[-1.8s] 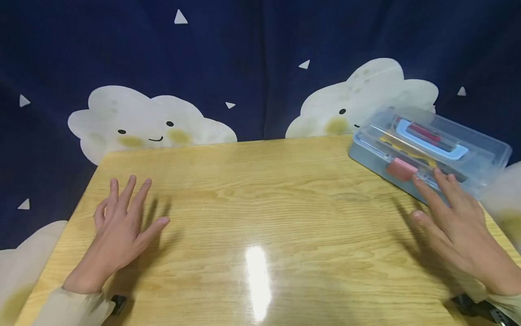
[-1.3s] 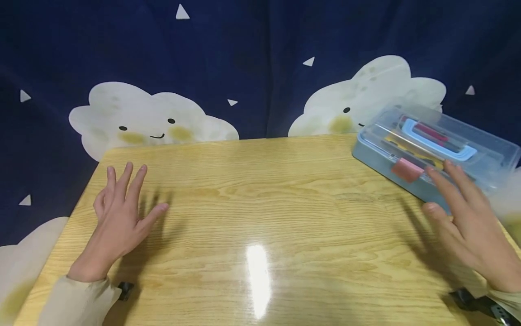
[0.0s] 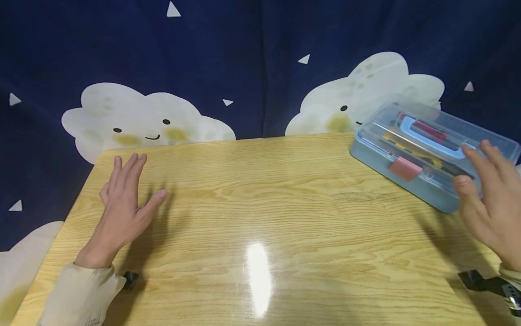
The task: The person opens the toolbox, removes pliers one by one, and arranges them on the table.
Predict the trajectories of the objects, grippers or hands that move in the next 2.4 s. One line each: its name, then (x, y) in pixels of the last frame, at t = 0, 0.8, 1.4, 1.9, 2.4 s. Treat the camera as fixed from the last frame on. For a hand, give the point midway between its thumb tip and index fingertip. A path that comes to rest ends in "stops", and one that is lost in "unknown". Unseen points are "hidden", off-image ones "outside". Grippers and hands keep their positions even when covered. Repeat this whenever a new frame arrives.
left hand: (159, 173) (171, 167) (178, 163) (190, 159) (201, 156)
right hand: (465, 160) (489, 140) (506, 136) (499, 136) unknown

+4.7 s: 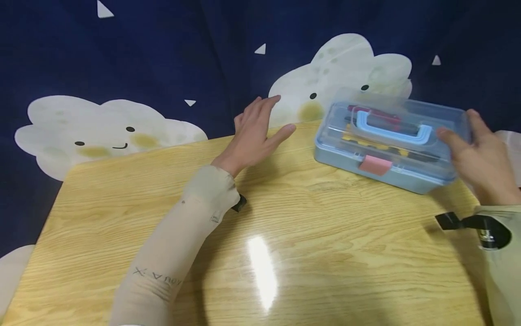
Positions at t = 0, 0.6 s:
left hand: (289, 111) (325, 106)

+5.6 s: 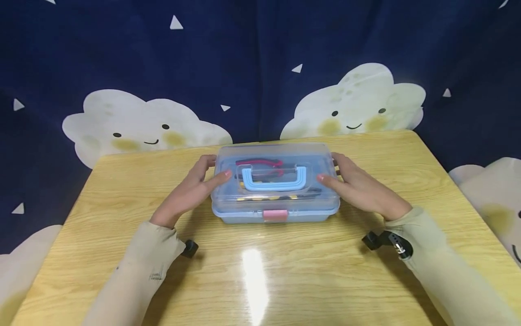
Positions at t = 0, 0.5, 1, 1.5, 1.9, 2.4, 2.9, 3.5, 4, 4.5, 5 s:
light blue plastic toolbox with clear lid and pink latch: (275, 182) (263, 187) (257, 189) (257, 189) (258, 189) (258, 189) (258, 189) (261, 195) stops
left hand: (228, 165) (214, 172) (203, 177) (201, 178) (201, 178) (202, 181) (202, 181) (200, 189) stops
right hand: (326, 163) (314, 173) (312, 174) (315, 168) stops

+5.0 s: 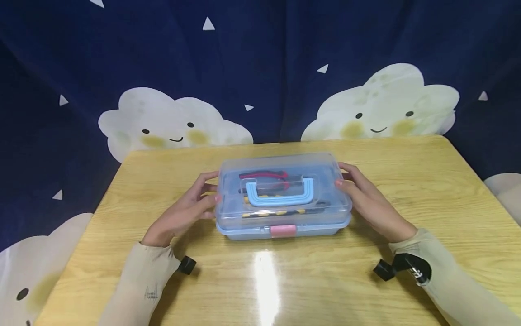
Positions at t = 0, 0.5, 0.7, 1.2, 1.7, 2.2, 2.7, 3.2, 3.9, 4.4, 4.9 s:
right hand: (336, 171) (337, 170) (341, 168) (353, 169) (347, 188) (318, 222) (299, 244) (288, 247) (283, 251) (283, 247) (294, 237)

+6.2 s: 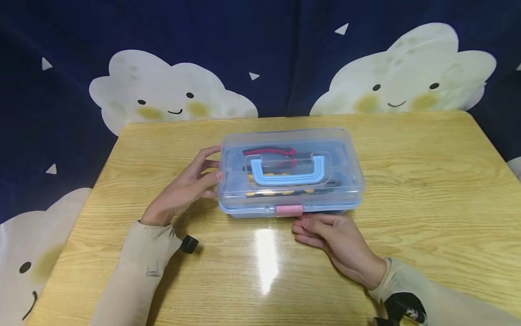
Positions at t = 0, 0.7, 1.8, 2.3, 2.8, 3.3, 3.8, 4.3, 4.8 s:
right hand: (301, 221) (300, 216) (298, 217) (298, 221) (296, 225) (296, 224) (296, 222) (297, 221) (293, 230)

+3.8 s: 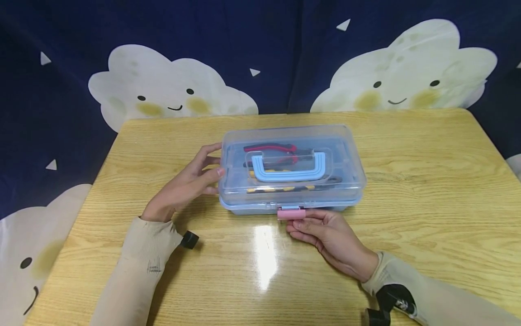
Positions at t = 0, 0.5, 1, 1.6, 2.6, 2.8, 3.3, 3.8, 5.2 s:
right hand: (296, 219) (298, 217) (294, 226) (289, 243) (293, 252) (299, 247) (327, 218) (369, 172) (353, 171)

